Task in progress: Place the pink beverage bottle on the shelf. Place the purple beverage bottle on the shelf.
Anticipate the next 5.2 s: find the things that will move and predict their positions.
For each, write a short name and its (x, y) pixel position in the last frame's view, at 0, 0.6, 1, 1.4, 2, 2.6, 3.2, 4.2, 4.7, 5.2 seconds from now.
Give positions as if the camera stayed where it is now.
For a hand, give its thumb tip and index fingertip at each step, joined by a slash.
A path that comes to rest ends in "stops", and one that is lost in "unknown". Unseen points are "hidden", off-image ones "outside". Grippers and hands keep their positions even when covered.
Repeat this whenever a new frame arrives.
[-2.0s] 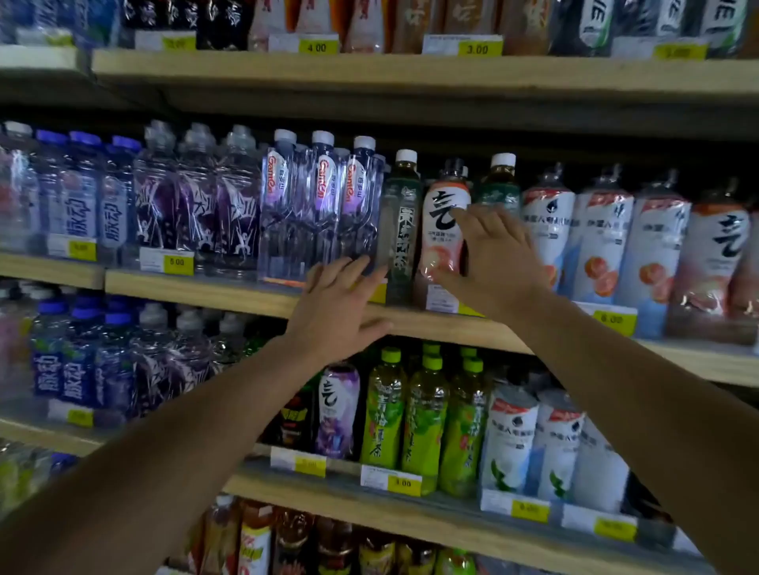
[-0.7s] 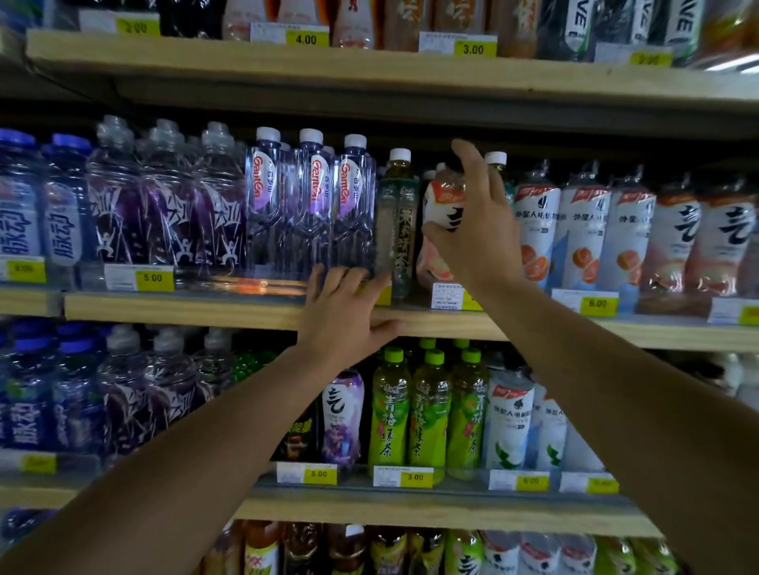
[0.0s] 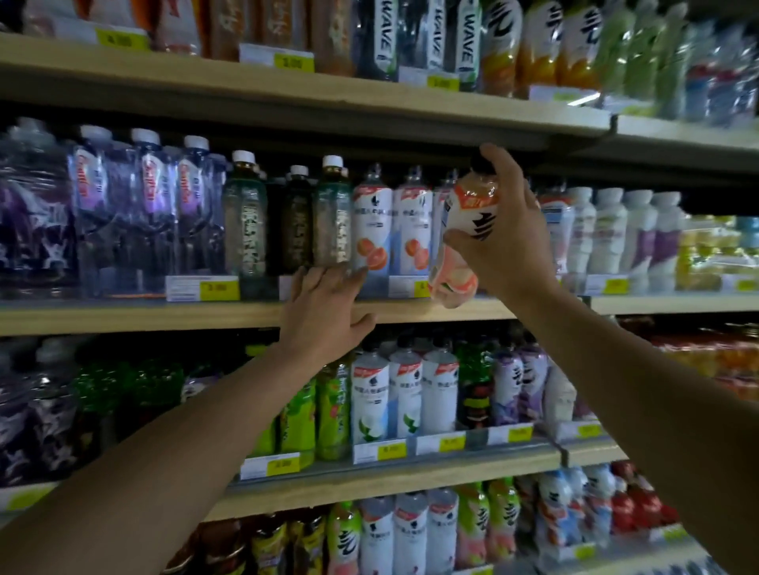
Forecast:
pink peach drink bottle: (468, 231) (608, 214) (589, 210) (581, 209) (599, 211) (545, 213) (501, 233) (482, 237) stops
left hand: (374, 315)/(360, 270) (490, 311)/(472, 270) (506, 313)/(478, 272) (502, 315)/(476, 274) (528, 307)/(500, 273) (493, 303)/(463, 274) (487, 300)/(453, 274) (482, 302)/(452, 275) (476, 308)/(449, 278) (406, 408)/(373, 366)
right hand: (451, 230)/(487, 149) (594, 219)/(640, 148) (576, 212)/(622, 143) (566, 209)/(607, 142) (589, 208)/(628, 143) (539, 204)/(581, 139) (494, 218)/(518, 156) (480, 225)/(490, 178) (491, 234)/(496, 193) (461, 377)/(451, 339)

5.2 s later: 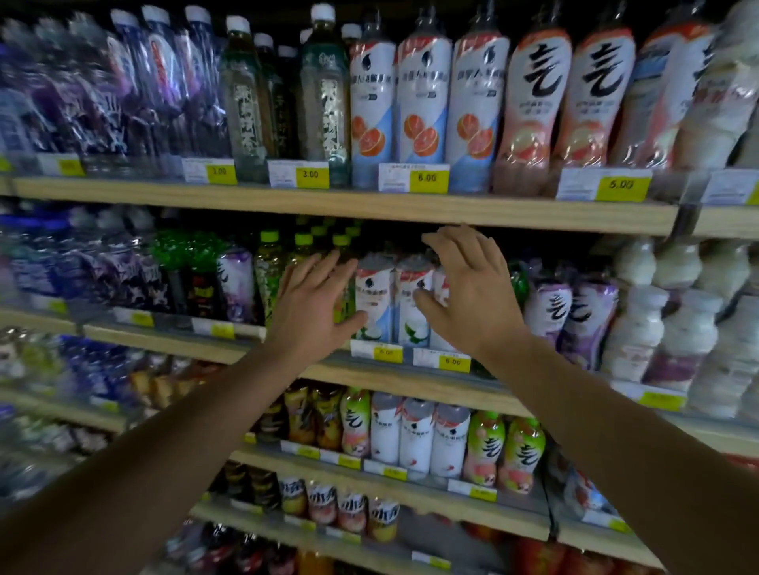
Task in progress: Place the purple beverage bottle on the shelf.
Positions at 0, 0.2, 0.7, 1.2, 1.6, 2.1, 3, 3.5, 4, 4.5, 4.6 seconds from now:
purple grape drink bottle: (237, 282) (237, 282) (237, 282) (237, 282) (237, 282) (235, 285) (212, 295) (394, 347) (521, 328) (568, 313) (568, 310)
left hand: (365, 310)/(349, 263) (313, 346)/(302, 302) (206, 366)/(214, 326) (206, 337)/(213, 299) (236, 285)/(231, 240) (221, 292)/(216, 245) (213, 311)/(199, 238) (404, 354)/(392, 286) (542, 337)/(528, 265) (584, 321)/(582, 252) (584, 316)/(581, 248)
right hand: (418, 286)/(429, 242) (358, 345)/(372, 302) (259, 370)/(276, 326) (261, 391)/(277, 340) (259, 401)/(279, 343) (262, 401)/(279, 343) (295, 398)/(318, 349) (475, 419)/(505, 371) (544, 436)/(557, 394) (545, 447)/(556, 395) (546, 446)/(555, 395)

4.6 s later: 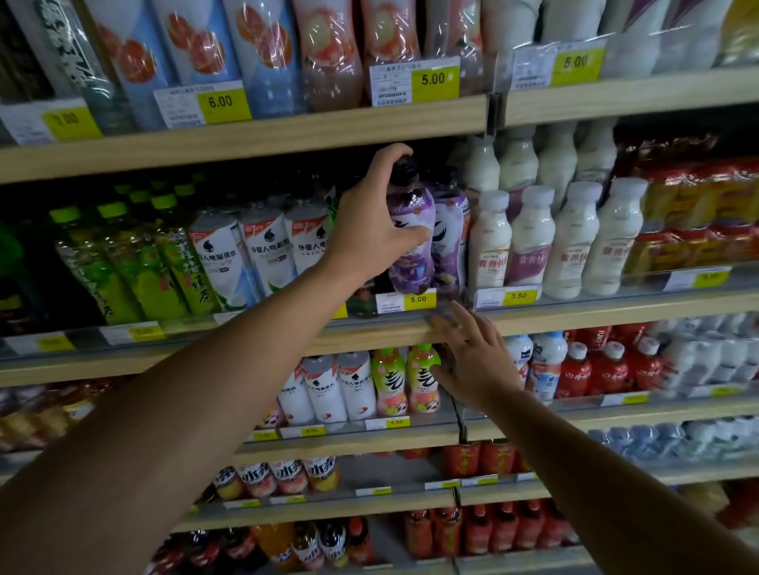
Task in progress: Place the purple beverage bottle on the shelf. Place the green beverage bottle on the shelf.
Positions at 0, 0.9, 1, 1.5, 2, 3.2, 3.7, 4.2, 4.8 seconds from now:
green bottle with black label: (362, 299) (362, 299) (362, 299) (362, 299) (362, 299) (362, 299) (362, 299) (362, 299) (360, 242)
left hand: (424, 231)/(408, 157) (429, 237)/(409, 171) (431, 237)/(410, 169) (426, 245)/(407, 179) (416, 236)/(410, 165) (337, 308)/(316, 257) (278, 353)/(264, 301) (287, 353)/(274, 300) (289, 356)/(274, 304)
right hand: (430, 364)/(432, 314) (430, 365)/(435, 311) (430, 364)/(434, 312) (430, 366)/(437, 314) (430, 364)/(437, 311) (388, 362)/(395, 314) (336, 287)/(349, 228) (340, 244)/(350, 163) (336, 255)/(347, 200)

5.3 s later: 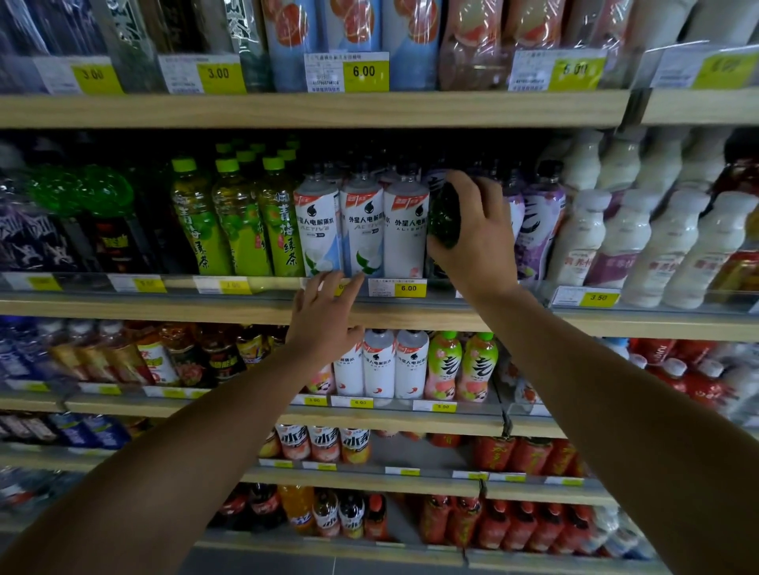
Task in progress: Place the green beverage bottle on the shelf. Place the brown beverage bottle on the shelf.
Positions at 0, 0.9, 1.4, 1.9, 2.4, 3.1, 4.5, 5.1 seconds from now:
green bottle with black label: (446, 225) (197, 294) (21, 254) (28, 211) (83, 214) (144, 217) (184, 231) (184, 231)
left hand: (361, 327)/(355, 274) (221, 320)/(205, 271) (122, 313)/(110, 262) (120, 318)/(114, 270) (119, 320)/(117, 274) (118, 321)/(115, 273) (116, 359)/(113, 314) (152, 424)/(151, 384)
right hand: (436, 235)/(450, 176) (228, 274)/(233, 205) (89, 237)/(95, 168) (65, 201)/(74, 138) (87, 197)/(94, 141) (129, 203)/(140, 150) (141, 346)/(151, 295) (186, 424)/(200, 380)

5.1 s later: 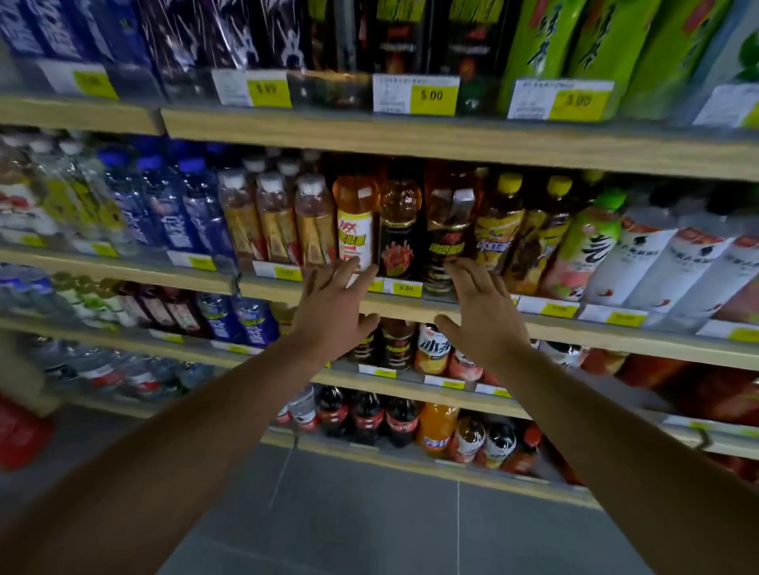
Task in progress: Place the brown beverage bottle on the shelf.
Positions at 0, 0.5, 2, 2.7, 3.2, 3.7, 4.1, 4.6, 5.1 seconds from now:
brown bottle with black label: (449, 228) (449, 228) (442, 238) (436, 245) (431, 319) (398, 384) (389, 369) (385, 359) (385, 357)
left hand: (377, 313)/(371, 263) (393, 321)/(393, 284) (391, 312)/(395, 280) (390, 312)/(395, 278) (381, 312)/(390, 285) (359, 332)/(357, 300) stops
right hand: (435, 316)/(449, 261) (429, 323)/(444, 283) (419, 224)/(459, 163) (412, 244)/(449, 191) (410, 317)/(456, 273) (381, 379)/(408, 341) (376, 368)/(399, 335) (373, 358)/(394, 331) (373, 353)/(393, 325)

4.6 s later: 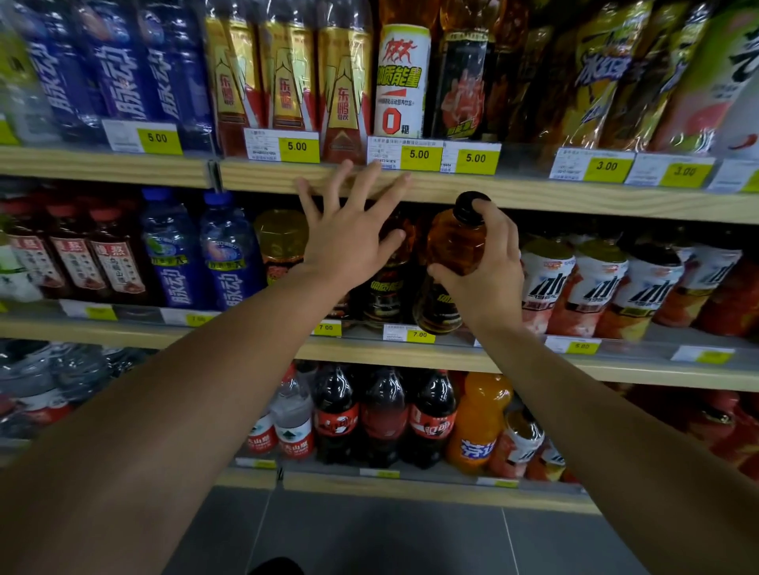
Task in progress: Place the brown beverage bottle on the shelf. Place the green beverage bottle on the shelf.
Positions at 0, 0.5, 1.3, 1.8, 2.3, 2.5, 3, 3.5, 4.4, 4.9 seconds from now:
brown bottle with black label: (452, 264) (444, 272) (450, 269) (431, 264) (433, 266) (433, 267) (436, 275) (438, 269) stops
left hand: (400, 230)/(402, 176) (400, 231)/(404, 174) (398, 237)/(404, 174) (397, 237)/(403, 174) (396, 239)/(403, 173) (397, 240)/(404, 174) (397, 240)/(402, 174) (395, 242)/(401, 175) (498, 329)/(480, 275) (595, 363)/(574, 311)
right hand: (433, 265)/(473, 203) (425, 269)/(464, 207) (429, 283)/(488, 228) (415, 281)/(466, 226) (418, 277)/(465, 225) (419, 266)/(467, 224) (434, 257)/(470, 223) (425, 252)/(465, 228) (548, 344)/(566, 302) (653, 370)/(666, 323)

